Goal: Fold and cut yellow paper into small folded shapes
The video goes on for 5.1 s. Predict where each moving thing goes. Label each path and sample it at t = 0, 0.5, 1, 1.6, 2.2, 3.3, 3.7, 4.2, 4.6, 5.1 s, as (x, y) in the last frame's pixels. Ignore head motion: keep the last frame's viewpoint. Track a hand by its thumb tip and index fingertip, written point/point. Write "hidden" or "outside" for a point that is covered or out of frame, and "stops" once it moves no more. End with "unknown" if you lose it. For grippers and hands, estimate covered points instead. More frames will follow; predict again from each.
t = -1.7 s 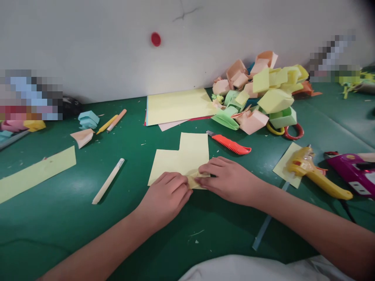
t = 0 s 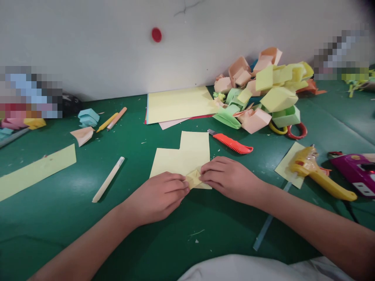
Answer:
left hand: (185, 196)/(195, 193) (184, 197)/(194, 192) (183, 196)/(194, 192) (184, 196)/(193, 193) (183, 194)/(191, 194) (188, 185)/(189, 188) (191, 192)/(194, 190) (185, 190)/(191, 189) (188, 189)/(193, 189) (191, 189)/(189, 191)
right hand: (204, 180)/(201, 181) (207, 185)/(192, 188) (205, 187)/(196, 185) (206, 190)/(193, 188) (214, 180)/(208, 183) (205, 178)/(201, 183) (207, 184)/(201, 184) (210, 182)/(203, 183) (203, 188)/(197, 186) (204, 184)/(202, 184)

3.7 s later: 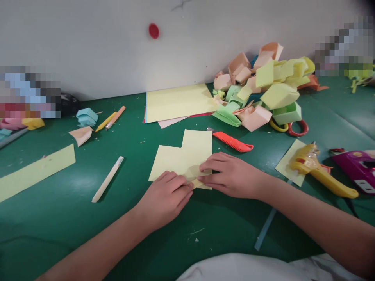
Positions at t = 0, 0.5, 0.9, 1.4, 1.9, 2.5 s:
left hand: (191, 191)/(194, 189) (185, 189)/(191, 188) (188, 188)/(193, 188) (191, 188)/(189, 191) (189, 185)/(192, 186) (189, 185)/(185, 187)
right hand: (207, 183)/(200, 183) (209, 181)/(203, 182) (203, 187)/(196, 185) (204, 183)/(201, 183) (203, 183)/(202, 186) (199, 182)/(194, 180)

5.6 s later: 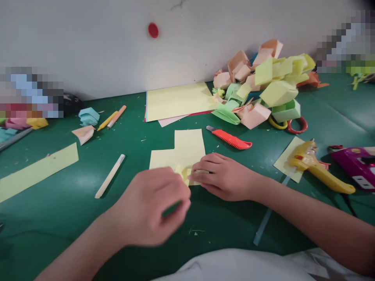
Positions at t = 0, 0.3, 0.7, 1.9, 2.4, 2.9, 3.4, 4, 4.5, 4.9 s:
left hand: (182, 191)/(180, 194) (170, 184)/(176, 177) (169, 183)/(177, 179) (178, 185)/(182, 179) (176, 184)/(180, 184) (180, 184)/(183, 183) (178, 176)/(176, 180) (177, 174)/(176, 178) (176, 171)/(174, 175) (180, 173)/(178, 171)
right hand: (203, 183)/(190, 179) (203, 183)/(190, 179) (203, 184)/(190, 179) (199, 185)/(186, 178) (199, 189)/(187, 180) (195, 179)/(192, 178) (194, 173)/(196, 175) (193, 174)/(190, 174) (197, 171)/(189, 172) (193, 168)/(188, 167)

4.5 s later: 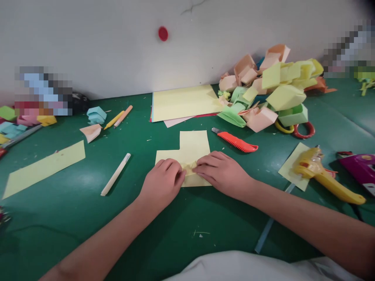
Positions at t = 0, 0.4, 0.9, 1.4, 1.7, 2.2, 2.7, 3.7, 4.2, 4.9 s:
left hand: (181, 171)/(179, 175) (185, 173)/(184, 171) (185, 174)/(183, 174) (183, 173)/(182, 170) (183, 168)/(182, 171) (182, 170)/(179, 177) (183, 169)/(181, 171) (185, 172)/(183, 172) (185, 174)/(182, 177) (184, 179)/(185, 180)
right hand: (202, 171)/(194, 172) (199, 169)/(194, 167) (199, 166)/(199, 168) (199, 167)/(200, 167) (201, 166)/(201, 167) (198, 166)/(200, 168) (197, 166)/(201, 167) (198, 169)/(193, 168) (200, 168)/(196, 168) (204, 174)/(196, 169)

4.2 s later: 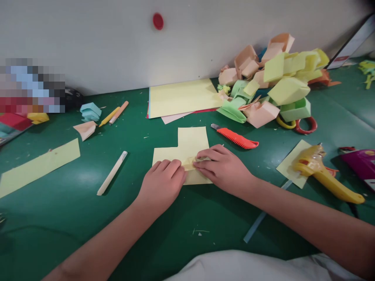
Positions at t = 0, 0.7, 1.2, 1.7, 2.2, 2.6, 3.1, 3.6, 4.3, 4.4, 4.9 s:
left hand: (183, 172)/(180, 175) (182, 177)/(183, 178) (181, 176)/(185, 178) (184, 174)/(184, 177) (183, 174)/(190, 171) (178, 184)/(187, 175) (184, 171)/(183, 175) (184, 169)/(187, 164) (185, 168)/(186, 169) (186, 170)/(187, 169) (183, 169)/(187, 170)

